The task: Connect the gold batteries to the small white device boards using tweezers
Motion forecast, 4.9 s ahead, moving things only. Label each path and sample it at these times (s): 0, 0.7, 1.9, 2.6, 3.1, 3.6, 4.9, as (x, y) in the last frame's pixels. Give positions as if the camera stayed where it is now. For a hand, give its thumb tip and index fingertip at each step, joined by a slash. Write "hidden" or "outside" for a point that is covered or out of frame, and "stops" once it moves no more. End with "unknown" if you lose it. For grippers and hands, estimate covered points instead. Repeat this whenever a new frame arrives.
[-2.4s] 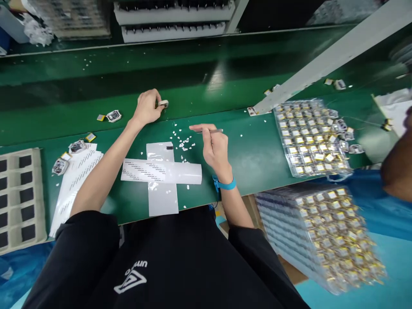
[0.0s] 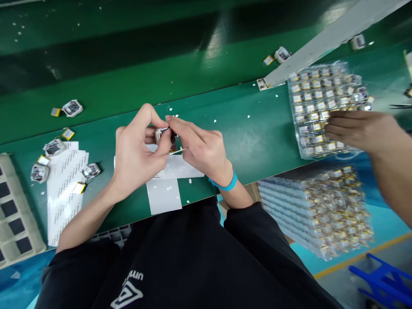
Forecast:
metal tweezers: (182, 150) (227, 147) (188, 155) (198, 149) (197, 148) (196, 149) (196, 134)
white device board with gold battery: (165, 136) (152, 161) (154, 169) (163, 164) (163, 163) (164, 164) (168, 150)
left hand: (173, 132)/(166, 133) (160, 159)/(162, 151) (155, 169)/(160, 166) (172, 173)/(169, 152) (173, 172)/(171, 152) (173, 171)/(171, 151) (166, 152)/(169, 147)
right hand: (182, 131)/(161, 125) (215, 125)/(187, 147) (177, 153)/(172, 160) (184, 149)/(176, 158) (182, 147)/(174, 157) (182, 148)/(174, 156) (185, 135)/(179, 143)

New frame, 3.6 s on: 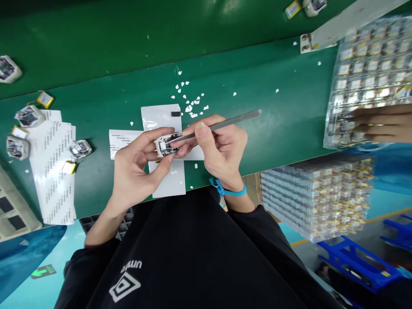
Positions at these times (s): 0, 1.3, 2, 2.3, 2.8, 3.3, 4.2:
metal tweezers: (214, 127) (210, 109) (214, 146) (201, 156) (200, 158) (218, 156) (224, 159)
white device board with gold battery: (168, 145) (173, 127) (140, 114) (150, 116) (158, 124) (161, 126) hidden
left hand: (179, 155)/(178, 129) (169, 130)/(173, 125) (139, 114)/(137, 116) (156, 119)/(136, 127) (160, 127)/(136, 135) (165, 129)/(145, 138) unknown
right hand: (195, 126)/(183, 136) (195, 109)/(186, 120) (173, 154)/(173, 140) (176, 152)/(166, 148) (177, 153)/(170, 148) (189, 155)/(178, 148) (204, 151)/(190, 148)

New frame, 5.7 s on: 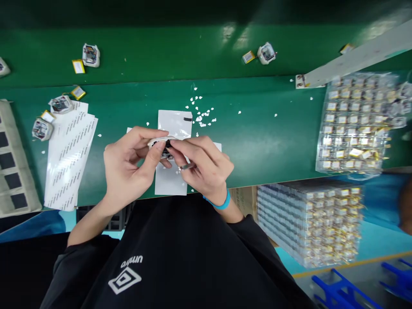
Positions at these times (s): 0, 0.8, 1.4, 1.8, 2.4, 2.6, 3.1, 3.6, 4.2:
metal tweezers: (187, 167) (208, 154) (206, 165) (211, 170) (205, 169) (197, 173) (192, 179) (215, 159) (205, 155)
white device board with gold battery: (164, 148) (175, 153) (176, 160) (178, 161) (178, 161) (177, 161) (177, 161) (178, 162) (162, 153)
left hand: (169, 140)/(173, 136) (177, 149)/(185, 145) (184, 156)/(189, 154) (185, 157)/(193, 153) (185, 160)/(183, 154) (181, 160)/(181, 155) (181, 156)/(178, 157) (183, 166)/(182, 159) (163, 154)/(169, 151)
right hand: (174, 148)/(169, 147) (185, 145)/(186, 144) (193, 150)/(186, 148) (197, 153)/(189, 150) (201, 152)/(189, 151) (204, 153)/(187, 155) (194, 160)/(181, 151) (186, 159)/(185, 161) (201, 149)/(187, 147)

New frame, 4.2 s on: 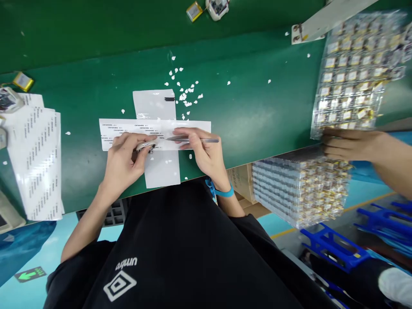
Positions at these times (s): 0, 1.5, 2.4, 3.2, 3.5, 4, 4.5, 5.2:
metal tweezers: (193, 140) (207, 135) (206, 140) (204, 97) (203, 97) (208, 94) (225, 137) (194, 158)
white device board with gold battery: (148, 144) (165, 152) (164, 153) (166, 118) (167, 117) (167, 116) (137, 99) (138, 116)
left hand: (149, 146)/(154, 141) (174, 162)/(179, 136) (172, 152)/(177, 141) (165, 119)/(173, 112) (169, 117)/(172, 115) (171, 119)/(172, 115) (133, 100)/(137, 100) (143, 119)/(136, 120)
right hand: (188, 133)/(173, 133) (196, 132)/(184, 141) (188, 138)/(178, 146) (191, 95)/(180, 105) (191, 95)/(181, 106) (195, 91)/(183, 105) (206, 133)/(189, 128) (170, 151)/(159, 150)

